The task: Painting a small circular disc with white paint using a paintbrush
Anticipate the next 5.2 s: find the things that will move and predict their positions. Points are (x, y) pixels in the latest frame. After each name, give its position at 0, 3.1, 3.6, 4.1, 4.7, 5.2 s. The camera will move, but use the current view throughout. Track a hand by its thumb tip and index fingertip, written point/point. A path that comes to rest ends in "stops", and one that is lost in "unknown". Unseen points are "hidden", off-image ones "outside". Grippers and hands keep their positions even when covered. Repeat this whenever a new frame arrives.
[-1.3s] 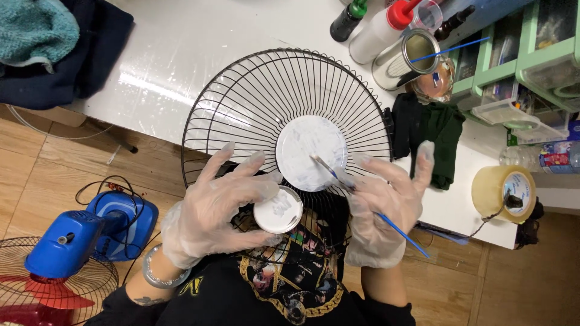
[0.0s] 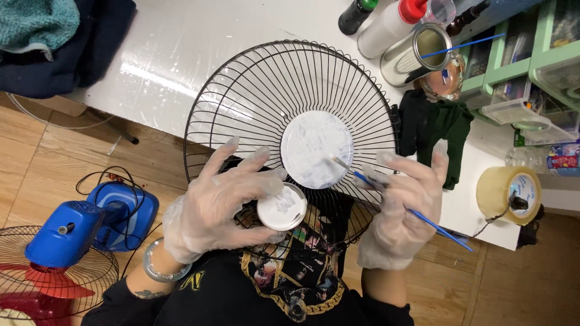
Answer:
blue-handled paintbrush: (401, 205) (412, 211) (404, 196) (413, 205) (409, 197) (371, 262)
right hand: (395, 194)/(378, 200) (406, 194)/(386, 195) (425, 176)/(395, 178) (410, 192)/(387, 194) (410, 195)/(389, 194) (364, 269)/(333, 240)

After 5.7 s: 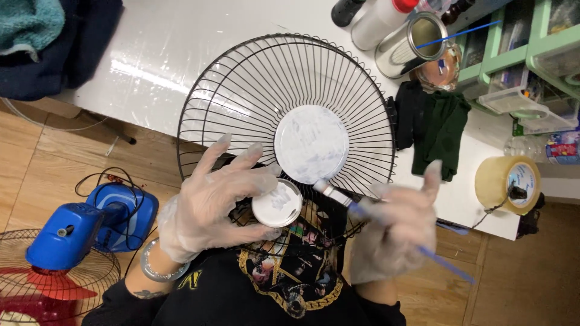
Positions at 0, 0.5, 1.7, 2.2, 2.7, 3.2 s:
blue-handled paintbrush: (394, 232) (410, 141) (421, 131) (428, 136) (430, 141) (408, 165)
right hand: (399, 220)/(356, 221) (405, 128)/(383, 131) (414, 114)/(388, 121) (421, 119)/(390, 125) (425, 123)/(398, 129) (404, 157)/(393, 163)

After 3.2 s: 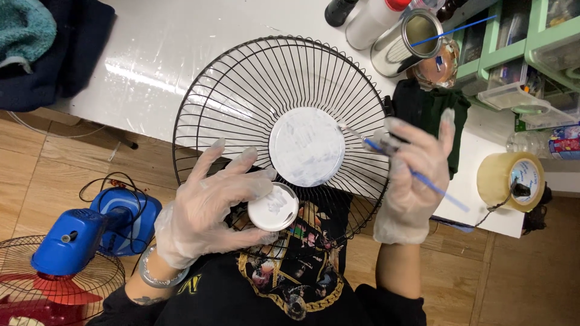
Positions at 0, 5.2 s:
blue-handled paintbrush: (403, 167) (425, 245)
right hand: (399, 158)/(389, 164) (458, 188)/(395, 197)

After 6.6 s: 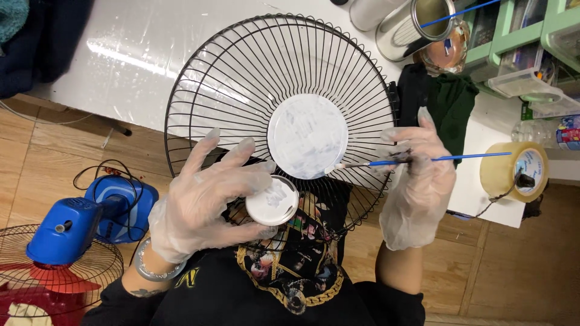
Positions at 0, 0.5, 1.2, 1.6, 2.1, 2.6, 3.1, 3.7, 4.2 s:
blue-handled paintbrush: (420, 160) (418, 152) (429, 135) (426, 134) (373, 203) (398, 199) (392, 195) (413, 192) (404, 187)
right hand: (422, 153)/(394, 155) (422, 148)/(384, 149) (429, 129)/(399, 139) (434, 128)/(386, 143) (358, 210)/(341, 206) (397, 202)/(371, 207) (392, 187)/(372, 197) (410, 188)/(377, 181) (414, 186)/(407, 158)

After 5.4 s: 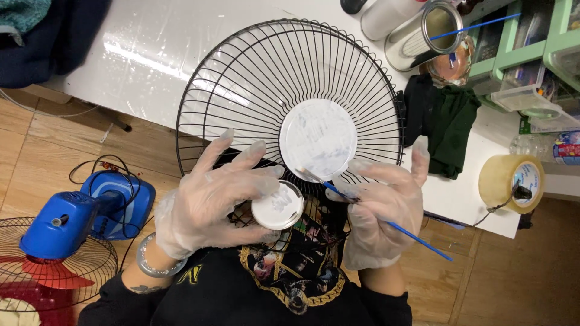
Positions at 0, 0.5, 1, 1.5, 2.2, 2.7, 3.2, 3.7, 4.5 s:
blue-handled paintbrush: (377, 216) (378, 231) (378, 229) (382, 226) (407, 216) (355, 243) (398, 210) (395, 210) (412, 202)
right hand: (363, 207)/(347, 208) (363, 220)/(347, 213) (371, 227)/(390, 196) (373, 225)/(349, 214) (411, 213)/(388, 207) (340, 243)/(312, 232) (397, 202)/(375, 209) (393, 208)/(376, 205) (410, 194)/(395, 194)

